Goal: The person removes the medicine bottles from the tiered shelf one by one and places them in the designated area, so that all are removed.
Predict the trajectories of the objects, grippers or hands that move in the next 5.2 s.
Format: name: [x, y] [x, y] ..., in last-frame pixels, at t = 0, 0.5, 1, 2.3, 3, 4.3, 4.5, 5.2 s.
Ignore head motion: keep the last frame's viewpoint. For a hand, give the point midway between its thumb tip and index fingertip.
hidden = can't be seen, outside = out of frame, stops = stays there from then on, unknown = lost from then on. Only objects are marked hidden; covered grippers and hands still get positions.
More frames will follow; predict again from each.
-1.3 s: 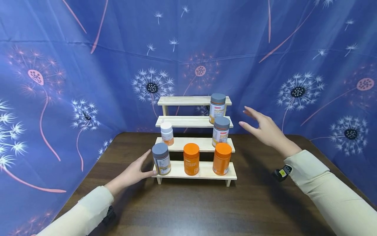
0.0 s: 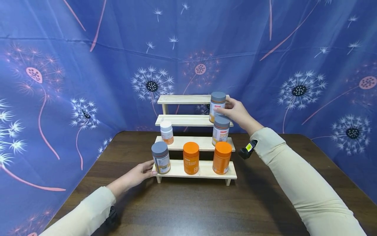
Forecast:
grey-lidded supplement bottle with white and yellow label: [217, 107] [217, 107] [217, 107] [228, 106] [234, 105] [254, 113] [256, 114] [265, 121]
right hand: [221, 102] [219, 104] [219, 104] [231, 100] [237, 100] [260, 107] unknown

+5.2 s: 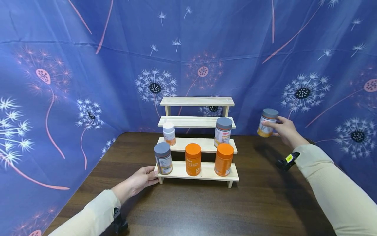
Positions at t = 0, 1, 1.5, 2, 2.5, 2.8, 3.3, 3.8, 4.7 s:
grey-lidded supplement bottle with white and yellow label: [267, 123] [273, 133] [276, 138] [278, 144] stops

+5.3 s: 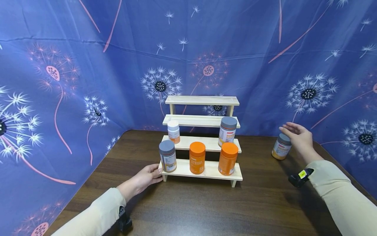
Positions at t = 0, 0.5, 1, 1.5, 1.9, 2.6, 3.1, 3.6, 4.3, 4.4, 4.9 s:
right hand: [288, 126] [282, 124] [273, 121] [267, 121] [261, 121] [253, 125] [248, 127] [247, 128] [241, 130] [240, 130] [236, 128]

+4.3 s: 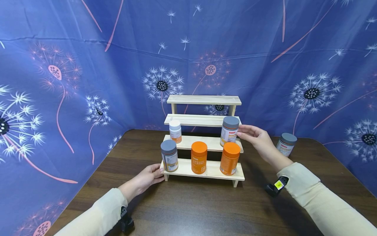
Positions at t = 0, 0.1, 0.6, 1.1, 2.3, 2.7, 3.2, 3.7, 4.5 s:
grey-lidded supplement bottle with white and yellow label: [230, 132] [230, 132] [229, 132] [230, 132] [230, 132] [232, 131] [234, 132] [235, 132] [240, 133]
right hand: [243, 130] [242, 130] [238, 128] [235, 130] [233, 131] [235, 131] [238, 132] [239, 132] [244, 132]

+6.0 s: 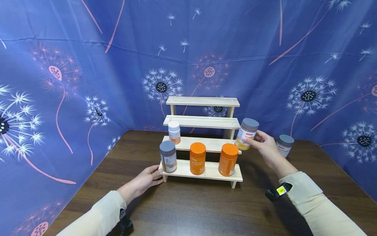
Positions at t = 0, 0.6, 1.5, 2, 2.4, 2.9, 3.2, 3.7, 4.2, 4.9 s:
grey-lidded supplement bottle with white and yellow label: [246, 134] [251, 134] [257, 138] [261, 143] [264, 144] stops
right hand: [251, 134] [254, 134] [261, 138] [264, 143] [267, 143] [269, 147] [269, 148] [269, 149] [271, 152] [275, 146]

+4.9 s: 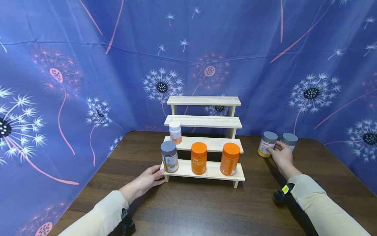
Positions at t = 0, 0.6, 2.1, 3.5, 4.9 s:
right hand: [278, 145] [282, 136] [261, 121] [217, 120] [184, 123]

